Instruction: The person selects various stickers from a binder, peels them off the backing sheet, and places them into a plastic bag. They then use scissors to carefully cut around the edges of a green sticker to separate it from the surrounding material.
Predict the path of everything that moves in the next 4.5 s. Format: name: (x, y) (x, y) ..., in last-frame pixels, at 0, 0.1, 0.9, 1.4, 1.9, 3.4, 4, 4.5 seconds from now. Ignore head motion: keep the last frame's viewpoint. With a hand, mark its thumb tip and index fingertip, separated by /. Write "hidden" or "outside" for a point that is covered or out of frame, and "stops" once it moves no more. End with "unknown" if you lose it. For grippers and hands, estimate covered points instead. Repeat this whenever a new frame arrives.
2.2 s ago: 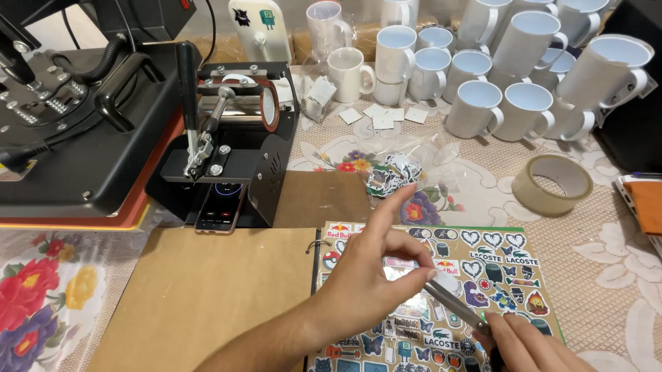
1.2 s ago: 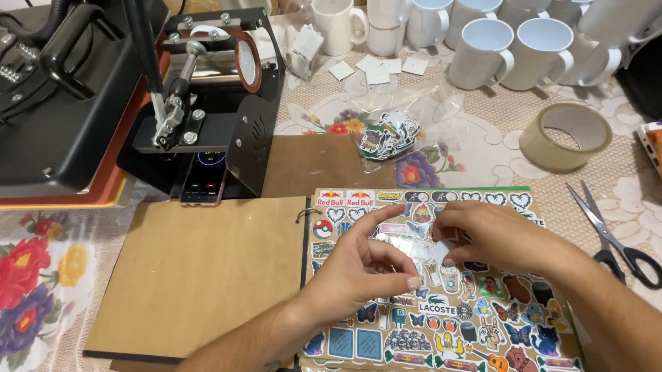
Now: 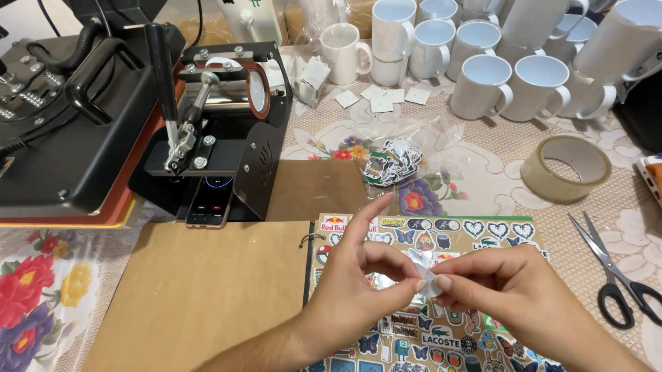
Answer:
small campfire sticker: (428, 281) (428, 281) (362, 285) (323, 253) (326, 271) (374, 293) (480, 270) (473, 242)
left hand: (423, 284)/(394, 197) (432, 292)/(394, 192) (349, 282)/(322, 228) (300, 252)/(272, 212) (305, 256)/(285, 221) (341, 294)/(318, 226) (471, 271)/(463, 197) (448, 246)/(447, 185)
right hand: (440, 286)/(426, 275) (440, 286)/(426, 279) (396, 264)/(387, 255) (323, 178)/(325, 178) (325, 172)/(327, 175) (386, 306)/(374, 299) (496, 272)/(490, 261) (482, 239)/(479, 224)

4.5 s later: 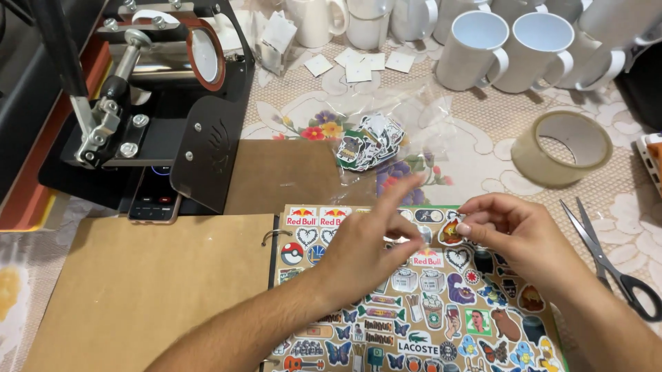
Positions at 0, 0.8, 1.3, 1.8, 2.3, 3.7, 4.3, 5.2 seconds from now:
left hand: (422, 248)/(422, 176) (425, 275)/(445, 221) (425, 275)/(442, 213) (330, 256)/(317, 177) outside (318, 180)/(294, 124) (350, 167)/(312, 109) (322, 159)/(292, 102)
right hand: (461, 232)/(459, 215) (450, 235)/(456, 228) (441, 240)/(461, 217) (461, 236)/(465, 226) (534, 225)/(541, 226) (429, 92)/(414, 106) (373, 139)/(366, 139) (362, 137)/(369, 126)

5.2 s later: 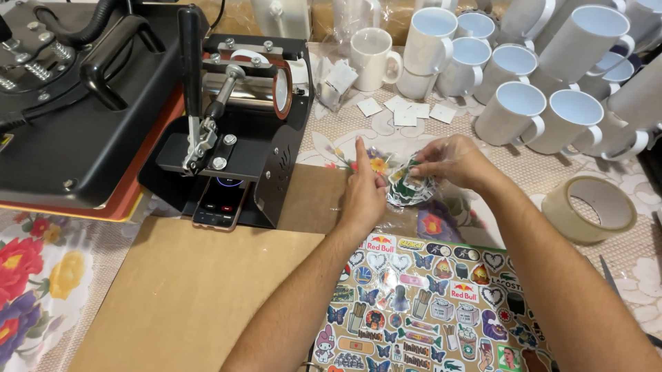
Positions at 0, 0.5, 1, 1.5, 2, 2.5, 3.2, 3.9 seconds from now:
green sticker bunch: (412, 184) (476, 167) (501, 213) (507, 221) stops
gray cat sticker with white back: hidden (485, 170) (513, 215) (542, 310) (549, 367) (508, 331) (489, 308) (489, 309)
left hand: (377, 190)/(357, 138) (370, 187)/(351, 140) (372, 184)/(353, 138) (444, 202)/(423, 139) (552, 361)/(538, 246) (476, 329)/(483, 248) (389, 325)/(392, 294) (497, 350)/(504, 330)
right hand: (412, 174)/(418, 166) (492, 163)/(491, 159) (525, 205)/(521, 202) (533, 328)/(591, 358) outside (519, 352)/(525, 364) (496, 333)/(525, 346) (511, 351)/(499, 313)

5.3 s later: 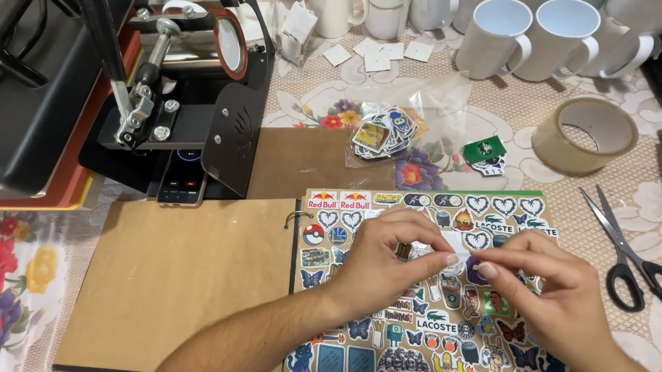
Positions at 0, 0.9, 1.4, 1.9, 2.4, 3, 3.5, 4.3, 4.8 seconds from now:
black-handled scissors: (621, 246) (611, 231) (634, 290) (494, 316) (490, 319) (499, 308) (480, 287) (611, 208) (624, 216)
gray cat sticker with white back: (451, 249) (445, 260) (459, 281) (473, 282) (472, 282) (450, 266) (445, 258) (452, 254) (453, 250)
left hand: (455, 258)/(449, 253) (431, 247)/(429, 240) (442, 288)/(448, 283) (454, 286)/(469, 274) (458, 288)/(474, 277) (446, 276)/(441, 267) (423, 241)/(408, 156) (442, 281)/(449, 200) (441, 270)/(447, 192)
right hand: (482, 273)/(473, 253) (611, 266)/(620, 221) (571, 348)/(556, 293) (453, 348)/(473, 351) (442, 347)/(472, 355) (467, 309)/(483, 331) (528, 297)/(499, 253) (606, 245)/(625, 205) (447, 267)/(467, 246)

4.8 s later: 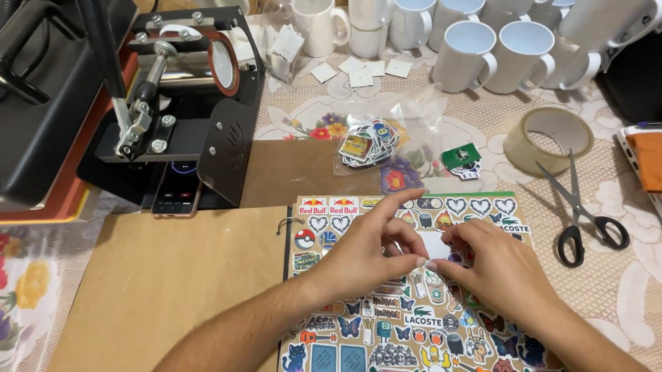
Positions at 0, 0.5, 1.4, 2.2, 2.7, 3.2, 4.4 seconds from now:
gray cat sticker with white back: (434, 246) (435, 252) (438, 260) (449, 275) (468, 253) (466, 256) (602, 177)
left hand: (422, 261)/(425, 191) (422, 262)/(423, 185) (429, 272)/(428, 188) (467, 341)/(490, 354) (414, 239)/(412, 214) (400, 261)/(406, 180) outside/(462, 337)
right hand: (431, 263)/(449, 243) (437, 268)/(429, 259) (434, 282)/(431, 275) (473, 246)/(454, 248) (484, 246)/(480, 253) (477, 250)/(474, 256) (640, 178)/(636, 180)

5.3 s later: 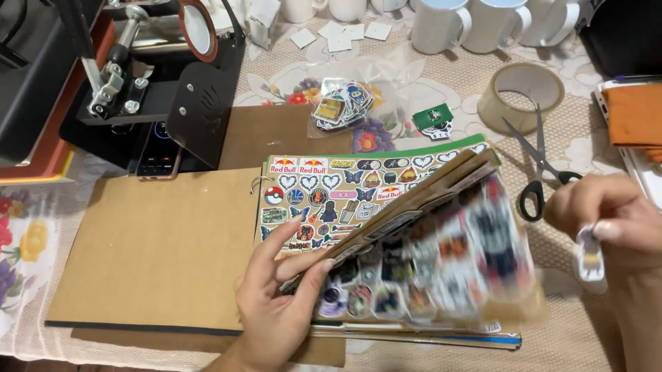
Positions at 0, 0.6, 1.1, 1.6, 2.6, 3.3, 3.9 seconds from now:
clear plastic bag of stickers: (343, 104) (343, 104) (343, 104) (343, 104) (343, 104) (343, 104) (252, 99)
gray cat sticker with white back: (591, 258) (443, 239) (432, 238) (523, 152) (356, 134) (234, 187) (237, 189)
sticker-covered binder pages: (388, 219) (363, 170) (355, 169) (377, 240) (372, 231) stops
left hand: (327, 266)/(293, 221) (289, 259)/(230, 227) (282, 254)/(220, 226) (382, 323)/(356, 255) (260, 210)/(238, 181) (232, 190)/(209, 161) (241, 191)/(218, 162)
right hand: (594, 228)/(588, 236) (457, 230)/(454, 242) (441, 234)/(441, 241) (540, 155)/(532, 160) (370, 135)/(369, 126) (274, 155)/(262, 107) (248, 62)/(248, 47)

